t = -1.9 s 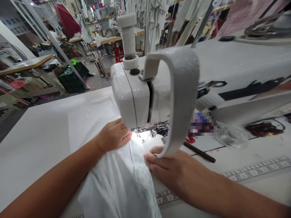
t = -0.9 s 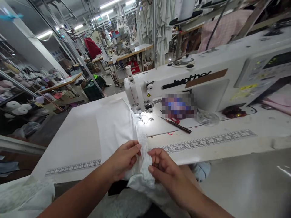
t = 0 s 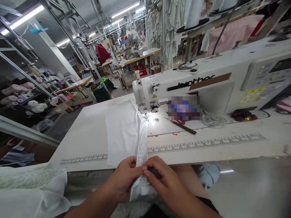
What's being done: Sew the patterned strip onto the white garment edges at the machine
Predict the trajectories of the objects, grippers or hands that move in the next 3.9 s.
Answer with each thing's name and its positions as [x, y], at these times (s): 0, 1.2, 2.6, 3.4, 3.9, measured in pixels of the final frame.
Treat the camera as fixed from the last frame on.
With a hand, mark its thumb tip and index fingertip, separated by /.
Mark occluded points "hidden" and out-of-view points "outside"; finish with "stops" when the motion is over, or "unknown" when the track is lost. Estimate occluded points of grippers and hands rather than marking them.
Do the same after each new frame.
white garment with patterned trim: [127, 139] [129, 140] [128, 139] [126, 135] [128, 132]
left hand: [151, 167]/[144, 163] [142, 169]/[139, 171] [144, 174]/[144, 179] [165, 150]/[163, 155] [171, 150]/[171, 153]
right hand: [145, 168]/[145, 173] [153, 156]/[141, 161] [144, 169]/[139, 173] [155, 171]/[158, 177] [173, 154]/[171, 150]

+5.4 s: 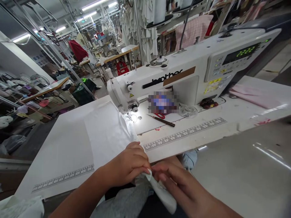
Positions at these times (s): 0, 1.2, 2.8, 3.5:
white garment with patterned trim: [113, 138] [111, 141] [120, 140] [114, 143]
left hand: [151, 168]/[149, 174] [134, 131]/[134, 126] [129, 123]/[129, 125] [142, 153]/[146, 150]
right hand: [160, 174]/[151, 173] [146, 180]/[141, 178] [147, 152]/[144, 158] [154, 162]/[146, 160]

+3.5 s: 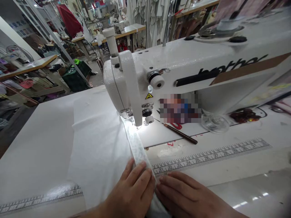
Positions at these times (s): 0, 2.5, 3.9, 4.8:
white garment with patterned trim: [107, 160] [106, 133] [105, 139] [109, 135]
left hand: [150, 188]/[155, 179] [126, 124]/[125, 128] [131, 136]/[132, 135] [129, 136]/[132, 128]
right hand: [166, 200]/[153, 191] [145, 143]/[137, 142] [146, 134]/[143, 138] [148, 135]/[147, 140]

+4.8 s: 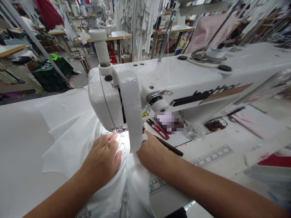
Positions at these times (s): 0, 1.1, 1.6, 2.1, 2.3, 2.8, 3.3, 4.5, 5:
white garment with patterned trim: [93, 151] [97, 171] [98, 174] [43, 205] [39, 181] [48, 156] [55, 152] [56, 151] [59, 154]
left hand: [117, 150]/[120, 141] [75, 205]/[91, 183] unknown
right hand: [137, 148]/[137, 153] [151, 162]/[131, 160] [123, 159]/[121, 162] [128, 159]/[127, 161] [124, 151]/[122, 150] [132, 139]/[125, 141] [137, 145]/[124, 146] [129, 152]/[125, 155] [128, 134]/[134, 141]

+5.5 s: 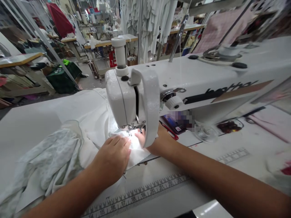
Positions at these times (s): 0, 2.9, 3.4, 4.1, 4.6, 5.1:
white garment with patterned trim: [84, 145] [77, 143] [75, 140] [70, 146] [48, 165] hidden
left hand: [129, 149]/[133, 141] [127, 140]/[129, 134] [128, 141]/[130, 133] [130, 147]/[123, 134] [116, 156]/[115, 142] unknown

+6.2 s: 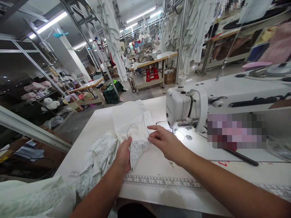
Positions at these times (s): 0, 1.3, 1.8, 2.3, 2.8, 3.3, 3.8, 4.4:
white garment with patterned trim: [116, 145] [121, 142] [123, 142] [122, 141] [120, 144] stops
red thread snips: [229, 146] [229, 146] [218, 150] [207, 154] [194, 159] [164, 157] [165, 155] [165, 154]
left hand: [133, 137]/[137, 134] [155, 145]/[147, 140] [155, 146]/[147, 141] [154, 146]/[147, 141] [155, 146]/[147, 141] [157, 148]/[148, 142] [155, 150]/[146, 140] [155, 151]/[146, 140]
right hand: [150, 137]/[148, 129] [154, 141]/[154, 136] [208, 141]/[204, 143] [213, 133]/[209, 135] [196, 156]/[188, 151] [164, 152]/[163, 157] [160, 153]/[158, 153] [161, 154]/[158, 154]

